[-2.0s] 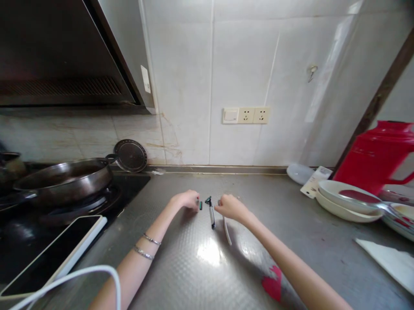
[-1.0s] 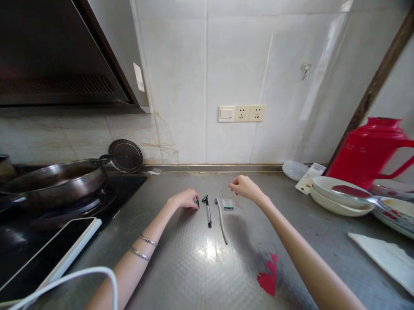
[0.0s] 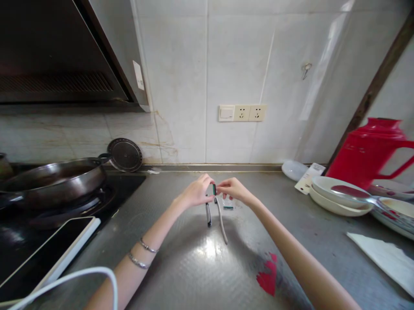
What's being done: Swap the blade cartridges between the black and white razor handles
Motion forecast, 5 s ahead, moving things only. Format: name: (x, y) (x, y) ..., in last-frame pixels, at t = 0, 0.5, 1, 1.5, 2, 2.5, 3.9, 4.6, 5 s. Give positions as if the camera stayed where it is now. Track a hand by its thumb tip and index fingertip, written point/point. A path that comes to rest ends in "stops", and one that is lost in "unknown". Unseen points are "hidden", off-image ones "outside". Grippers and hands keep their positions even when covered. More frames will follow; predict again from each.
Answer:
green blade cartridge: (214, 189) (215, 190) (219, 184) (216, 184) (213, 182) (213, 182) (222, 191) (228, 202) (228, 204)
left hand: (213, 196)/(215, 186) (214, 197)/(217, 187) (213, 186)/(210, 183) (214, 186)/(214, 190) (210, 183)/(212, 186) (209, 181)/(210, 185) (214, 186)/(215, 190) (210, 185)/(213, 190) (210, 185)/(213, 190)
right hand: (218, 189)/(215, 192) (216, 189)/(214, 191) (218, 180)/(219, 181) (217, 180)/(218, 181) (217, 184)/(217, 186) (217, 186)/(215, 186) (222, 188)/(223, 194) (230, 200)/(230, 203) (229, 201)/(229, 204)

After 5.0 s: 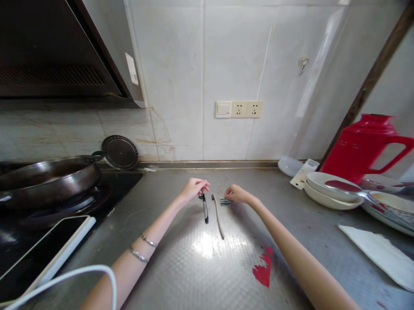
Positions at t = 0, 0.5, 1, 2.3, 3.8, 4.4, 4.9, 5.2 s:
black razor handle: (205, 208) (205, 208) (205, 208) (205, 207) (280, 211) (286, 218) stops
white toothbrush-like handle: (217, 216) (217, 216) (217, 216) (217, 216) (221, 216) (240, 213) (278, 218) (287, 217)
left hand: (207, 182)/(210, 187) (207, 182)/(210, 187) (206, 182)/(210, 187) (207, 214)/(204, 213) (222, 221)/(217, 221) (233, 215)/(229, 219) (260, 218)/(256, 219) (269, 219)/(258, 210)
right hand: (226, 197)/(226, 200) (226, 198)/(225, 200) (226, 197)/(225, 199) (232, 202)/(233, 205) (276, 207)/(279, 213) (258, 197)/(260, 210) (259, 205)/(266, 215) (269, 202)/(274, 212)

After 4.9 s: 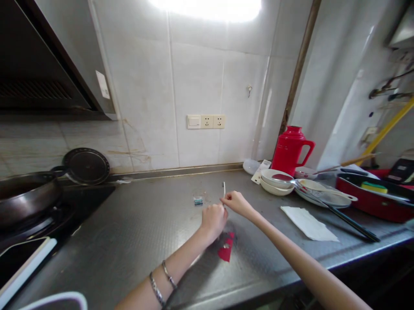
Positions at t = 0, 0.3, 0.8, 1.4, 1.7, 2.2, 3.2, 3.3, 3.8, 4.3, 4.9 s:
white toothbrush-like handle: (224, 201) (230, 199) (247, 203) (240, 211) stops
green blade cartridge: (198, 201) (198, 201) (198, 201) (199, 200) (213, 202) (228, 206) (255, 201) stops
clear plastic cartridge case: (198, 201) (198, 201) (198, 201) (199, 201) (212, 202) (228, 206) (255, 202) stops
left hand: (222, 210)/(221, 211) (228, 209)/(222, 204) (198, 205)/(197, 189) (198, 205)/(197, 190) (211, 209)/(211, 190) (223, 217)/(220, 194) (188, 204)/(189, 198) (183, 204)/(183, 198) (154, 208)/(154, 203) stops
right hand: (222, 199)/(228, 207) (231, 197)/(235, 203) (248, 203)/(253, 207) (245, 199)/(253, 205) (236, 205)/(231, 194) (235, 214)/(228, 201) (261, 203)/(252, 193) (257, 198)/(249, 190) (222, 196)/(217, 191) (216, 199)/(215, 197) (217, 200)/(215, 198)

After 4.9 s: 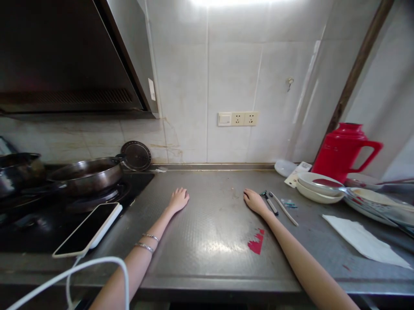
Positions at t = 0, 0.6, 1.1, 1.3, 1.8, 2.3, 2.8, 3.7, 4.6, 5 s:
black razor handle: (270, 203) (270, 203) (270, 203) (270, 203) (270, 202) (271, 202) (264, 197) (220, 193) (206, 195) (207, 194)
left hand: (188, 195)/(187, 191) (187, 195)/(186, 190) (187, 195)/(185, 189) (187, 195)/(185, 190) (187, 195)/(186, 190) (187, 195)/(186, 191) (188, 192)/(189, 191) (220, 192)/(218, 200) (207, 198)/(204, 199) (207, 193)/(204, 199)
right hand: (245, 195)/(243, 193) (246, 196)/(243, 193) (265, 194)/(265, 197) (271, 198)/(275, 203) (272, 208)/(277, 212) (272, 208)/(276, 212) (263, 202)/(268, 208) (221, 205)/(224, 205) (284, 209)/(288, 214) (288, 213)/(294, 215)

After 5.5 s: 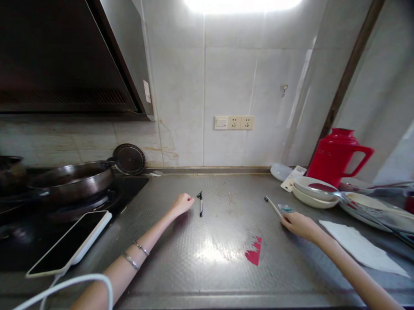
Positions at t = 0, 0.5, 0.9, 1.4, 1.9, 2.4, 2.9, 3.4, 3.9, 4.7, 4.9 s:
white toothbrush-like handle: (278, 213) (220, 208) (215, 209) (216, 209) (218, 211) (216, 211) (213, 207) stops
green blade cartridge: (285, 208) (285, 208) (285, 208) (285, 208) (285, 208) (288, 207) (270, 202) (225, 201) stops
clear plastic cartridge case: (285, 208) (285, 208) (285, 208) (285, 208) (285, 208) (288, 208) (270, 202) (225, 201) stops
left hand: (195, 198)/(190, 207) (199, 198)/(198, 207) (198, 200)/(198, 207) (211, 202)/(209, 207) (217, 206)/(215, 205) (215, 205)/(213, 205) (198, 185)/(196, 192) (182, 191)/(181, 198) (179, 188)/(179, 194) (182, 192)/(183, 195) (182, 192)/(183, 195)
right hand: (281, 218)/(285, 226) (222, 212)/(225, 217) (217, 215)/(220, 218) (249, 208)/(245, 205) (296, 215)/(281, 204) (296, 214)/(281, 203) (277, 208)/(268, 194) (231, 205)/(222, 192) (229, 207)/(218, 190) (230, 206)/(222, 192) (230, 206)/(222, 192)

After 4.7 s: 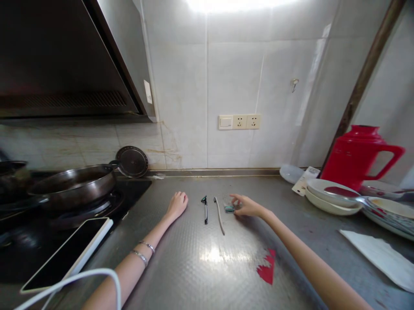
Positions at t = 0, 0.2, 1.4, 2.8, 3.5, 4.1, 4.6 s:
black razor handle: (206, 209) (206, 209) (206, 209) (208, 202) (208, 192) (219, 198) (222, 205)
left hand: (186, 196)/(187, 200) (186, 197)/(186, 200) (184, 199)/(186, 197) (208, 213)/(204, 218) (207, 203)/(205, 209) (214, 204)/(215, 214) (210, 191)/(219, 194)
right hand: (238, 213)/(228, 197) (237, 212)/(228, 196) (253, 202)/(250, 198) (253, 202)/(250, 198) (247, 193)/(243, 188) (222, 191)/(215, 195) (217, 199)/(216, 210)

